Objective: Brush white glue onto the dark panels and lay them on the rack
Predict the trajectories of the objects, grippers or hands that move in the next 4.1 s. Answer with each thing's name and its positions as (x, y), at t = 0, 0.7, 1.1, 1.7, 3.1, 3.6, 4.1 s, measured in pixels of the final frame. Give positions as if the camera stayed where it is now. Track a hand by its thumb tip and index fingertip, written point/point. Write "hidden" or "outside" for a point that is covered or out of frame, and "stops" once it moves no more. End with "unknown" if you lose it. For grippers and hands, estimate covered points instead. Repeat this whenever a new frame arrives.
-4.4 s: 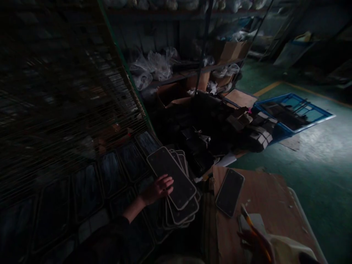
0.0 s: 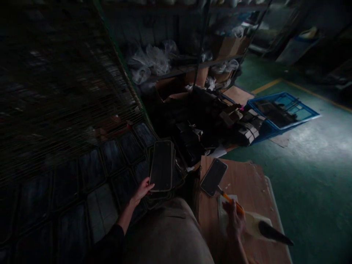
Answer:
yellow-handled glue brush: hidden (169, 152) (167, 158) (164, 165) (159, 189) (163, 150) (167, 194)
left hand: (157, 184)/(154, 182) (154, 185)/(150, 190) (155, 185)/(150, 189) (154, 187)/(151, 190) (152, 188)/(151, 188) stops

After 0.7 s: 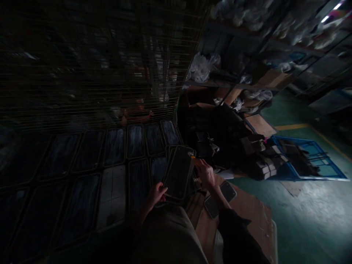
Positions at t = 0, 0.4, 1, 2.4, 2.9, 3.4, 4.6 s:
yellow-handled glue brush: (197, 161) (192, 166) (188, 171) (178, 194) (190, 156) (185, 202) (195, 165)
right hand: (197, 164)/(193, 160) (193, 169)/(189, 165) (190, 172)/(187, 171) (182, 194)/(178, 191) (189, 158)/(187, 156) (188, 207)/(183, 205) (196, 169)/(193, 166)

